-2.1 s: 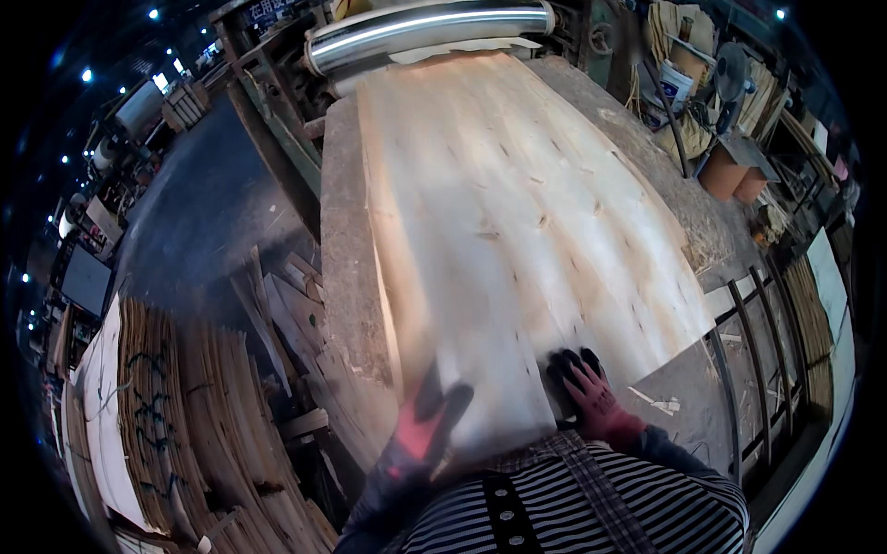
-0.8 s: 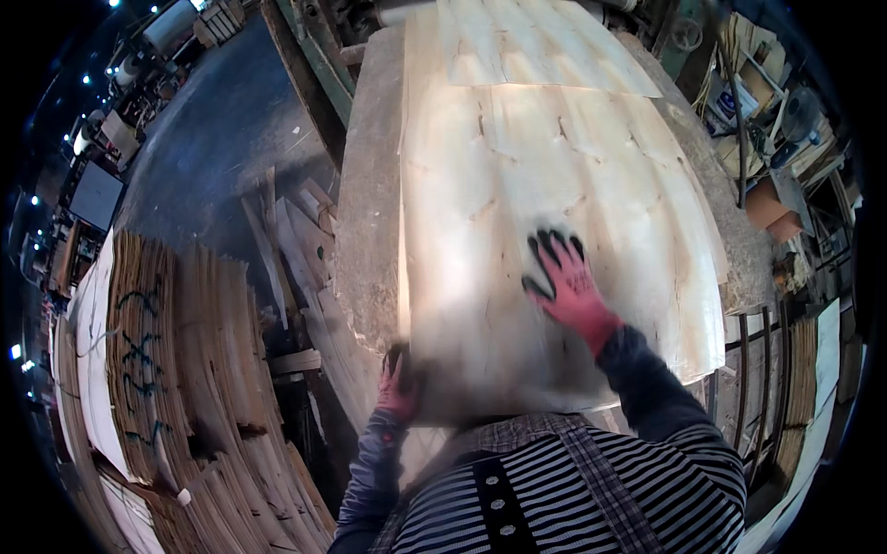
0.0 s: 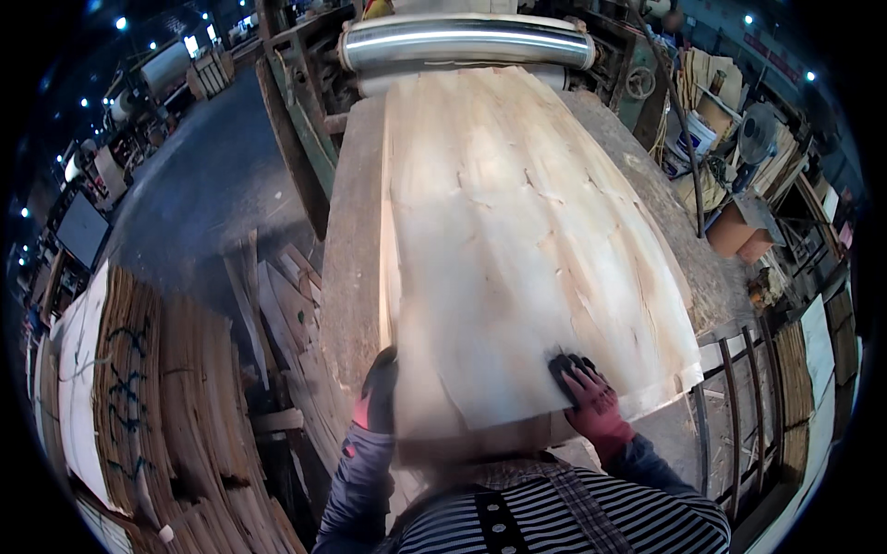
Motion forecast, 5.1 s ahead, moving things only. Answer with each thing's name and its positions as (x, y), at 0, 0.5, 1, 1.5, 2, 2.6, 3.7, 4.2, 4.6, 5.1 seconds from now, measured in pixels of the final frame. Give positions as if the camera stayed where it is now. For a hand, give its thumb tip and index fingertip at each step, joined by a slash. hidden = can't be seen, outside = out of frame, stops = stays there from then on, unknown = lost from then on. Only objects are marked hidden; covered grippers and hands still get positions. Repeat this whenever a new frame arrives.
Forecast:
pale wood veneer sheet: (520, 215) (513, 134) (517, 78) (517, 78) hidden hidden hidden hidden hidden hidden
pale wood veneer sheet: (471, 443) (471, 443) (527, 231) (538, 252) (556, 238) (599, 222) (495, 126) hidden hidden hidden
pale wood veneer sheet: hidden hidden hidden hidden hidden hidden (491, 274) (491, 333) (588, 171) (501, 105)
pale wood veneer sheet: hidden hidden hidden hidden hidden hidden hidden hidden (506, 411) (519, 278)
left hand: (398, 388)/(393, 360) (428, 443)/(394, 417) (411, 433)/(390, 406) (417, 412)/(416, 388) (400, 416)/(389, 383) (415, 378)/(409, 368) (423, 431)/(404, 402) (450, 456)/(443, 413) (430, 445)/(402, 415) (427, 440)/(405, 411)
right hand: (569, 409)/(566, 374) (518, 281)/(515, 252) (500, 329)/(502, 286) (548, 460)/(557, 415) (560, 455)/(565, 420) (554, 436)/(556, 399) (533, 383)/(538, 339) (607, 445)/(615, 415) (557, 358)/(563, 325) (511, 294)/(518, 256)

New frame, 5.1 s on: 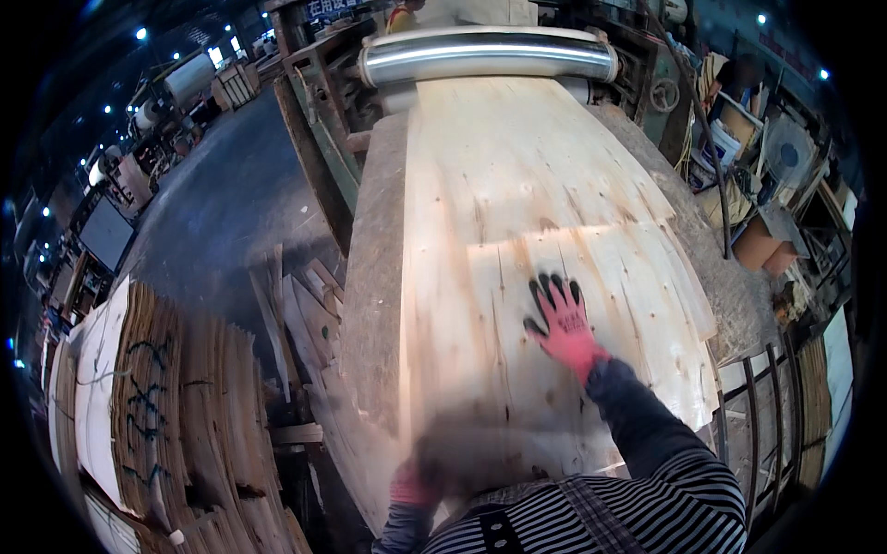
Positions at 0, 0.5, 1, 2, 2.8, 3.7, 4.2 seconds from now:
long dark metal pole: (708, 136) (708, 136) (708, 136) (708, 136) (708, 136) (708, 136) (706, 163)
pale wood veneer sheet: (541, 312) (558, 308) (549, 250) (520, 139) hidden hidden hidden
left hand: (441, 468)/(421, 439) (475, 471)/(482, 453) (408, 451)/(389, 429) (431, 447)/(430, 438) unknown
right hand: (533, 324)/(541, 285) (585, 486)/(597, 452) (569, 429)/(572, 389) (537, 427)/(548, 382) (559, 470)/(576, 436) (736, 454)/(750, 431) (769, 410)/(775, 399)

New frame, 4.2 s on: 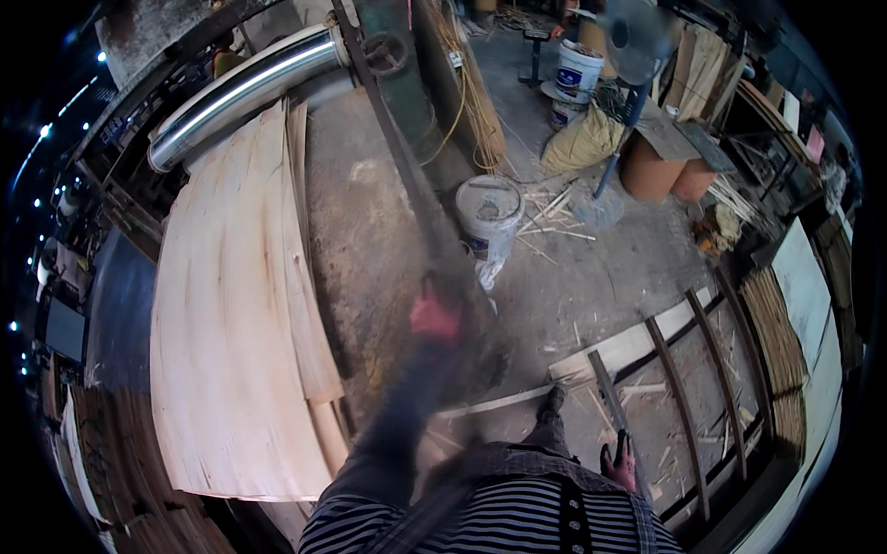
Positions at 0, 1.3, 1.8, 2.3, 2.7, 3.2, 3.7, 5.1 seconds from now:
long dark metal pole: (388, 132) (351, 50) (299, 56) (281, 76) (276, 70) (275, 71) (279, 62) (282, 72)
left hand: (462, 303)/(426, 278) (466, 247)/(465, 256) (437, 245)/(437, 251) (423, 244)/(421, 251) (410, 242)/(408, 249) (420, 288)/(421, 291) (409, 212)/(417, 223) (428, 222)/(418, 228)
right hand: (604, 452)/(623, 432) (388, 42)/(365, 58) (349, 75)/(338, 85) (327, 98)/(320, 108) (314, 74)/(303, 87) (294, 57)/(287, 63) (291, 57)/(294, 64) (288, 66)/(291, 71)

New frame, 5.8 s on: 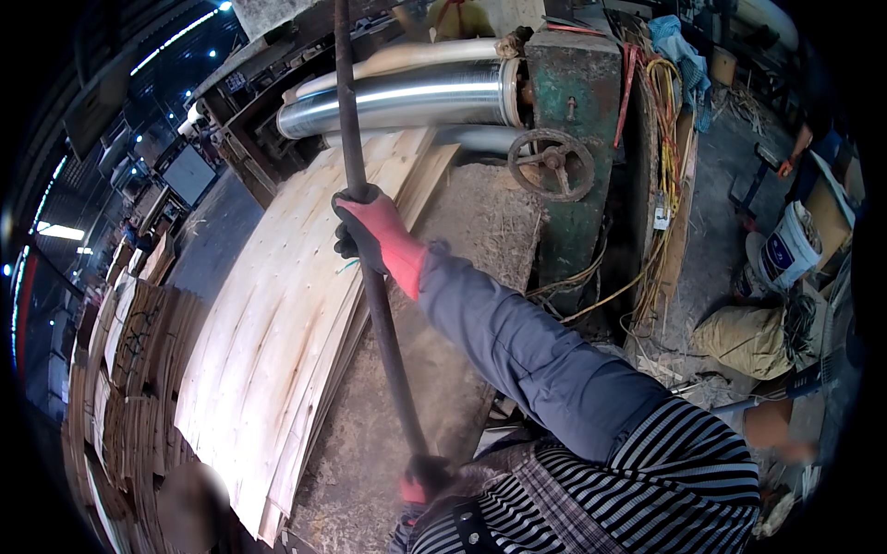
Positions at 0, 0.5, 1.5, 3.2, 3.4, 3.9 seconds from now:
long dark metal pole: (353, 166) (357, 170) (354, 201) (354, 258) (449, 261) (449, 327)
left hand: (452, 471)/(441, 465) (454, 466)/(444, 462) (434, 480)/(441, 480) (439, 550)/(434, 544) (441, 547)/(428, 538) (382, 536)/(352, 531)
right hand: (336, 200)/(344, 202) (343, 202)/(351, 209) (338, 233)/(347, 237) (344, 397)/(348, 393) (399, 370)/(397, 352) (442, 275)/(440, 255)

